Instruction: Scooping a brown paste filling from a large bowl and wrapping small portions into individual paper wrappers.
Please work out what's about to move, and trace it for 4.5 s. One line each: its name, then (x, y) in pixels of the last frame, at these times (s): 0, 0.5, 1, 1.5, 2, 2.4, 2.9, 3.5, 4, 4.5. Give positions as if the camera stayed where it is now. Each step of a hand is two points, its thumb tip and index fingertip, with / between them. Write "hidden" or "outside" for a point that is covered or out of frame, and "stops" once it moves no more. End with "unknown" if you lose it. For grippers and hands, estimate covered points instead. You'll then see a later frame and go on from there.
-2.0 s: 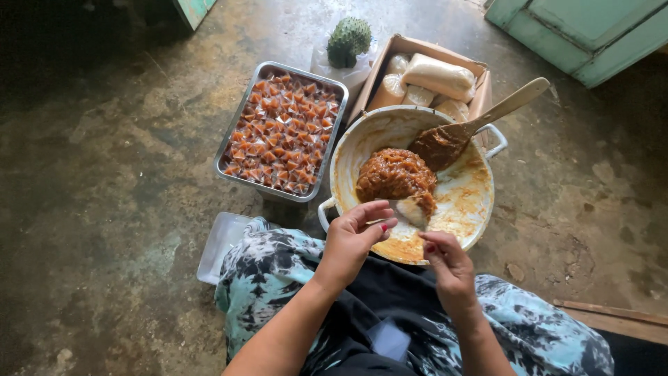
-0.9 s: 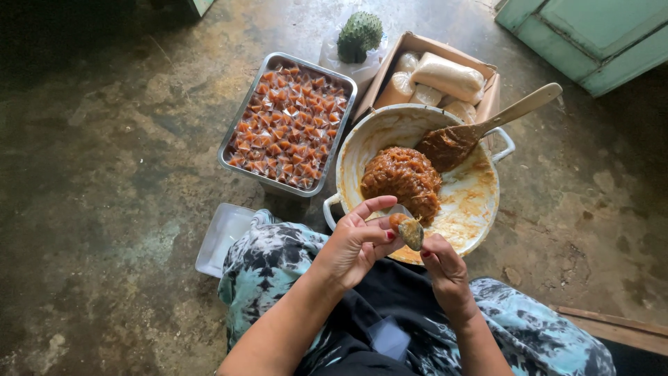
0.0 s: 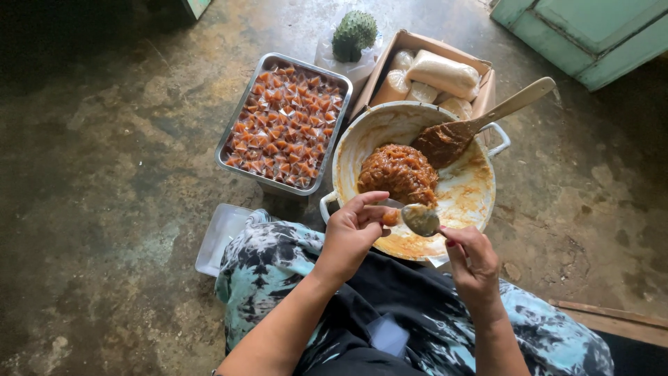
small clear wrapper with brown paste: (389, 214) (389, 210) (391, 207) (398, 216) (406, 232) (418, 232) (414, 225) (419, 225) (442, 254) (437, 252)
left hand: (381, 224)/(388, 197) (382, 223)/(382, 191) (376, 221)/(375, 184) (384, 213)/(388, 201) (396, 223)/(401, 220) (412, 247)/(417, 217) (417, 237)/(419, 215) (421, 232)/(420, 213) (432, 253)/(432, 243) (428, 252)/(435, 231)
right hand: (449, 242)/(443, 233) (456, 243)/(451, 233) (438, 246)/(439, 240) (408, 235)/(410, 219) (423, 241)/(413, 222) (433, 245)/(428, 208) (424, 244)/(432, 237) (431, 237)/(434, 235) (448, 243)/(446, 235) (449, 257)/(454, 251)

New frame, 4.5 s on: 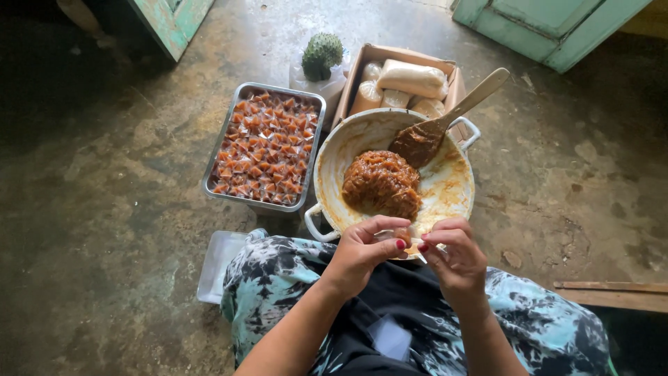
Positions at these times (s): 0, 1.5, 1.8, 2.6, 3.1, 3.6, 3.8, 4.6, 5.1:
small clear wrapper with brown paste: (412, 244) (404, 248) (402, 250) (426, 229) (455, 196) (458, 196) (458, 200) (448, 188) (454, 187)
left hand: (403, 245)/(409, 225) (408, 255)/(410, 235) (411, 259)/(413, 245) (415, 222)/(420, 213) (444, 185)/(447, 184) (450, 187)/(450, 189) (448, 189)/(450, 189) (431, 178)/(436, 168) (445, 186)/(451, 178)
right hand: (424, 247)/(427, 241) (426, 242)/(398, 216) (416, 245)/(397, 219) (441, 216)/(439, 222) (472, 182)/(463, 193) (471, 181)/(466, 191) (471, 184)/(467, 193) (448, 190)/(450, 172) (463, 197)/(462, 182)

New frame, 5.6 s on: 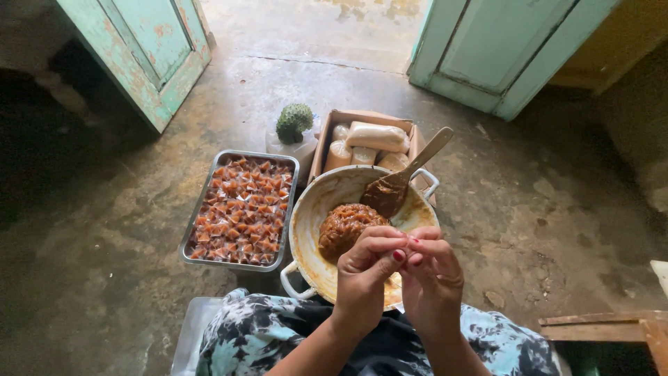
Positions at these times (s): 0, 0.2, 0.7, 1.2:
left hand: (403, 256)/(402, 247) (405, 258)/(404, 251) (395, 249)/(394, 229) (405, 258)/(405, 249)
right hand: (417, 261)/(415, 250) (415, 263)/(416, 255) (429, 250)/(410, 241) (418, 257)/(415, 252)

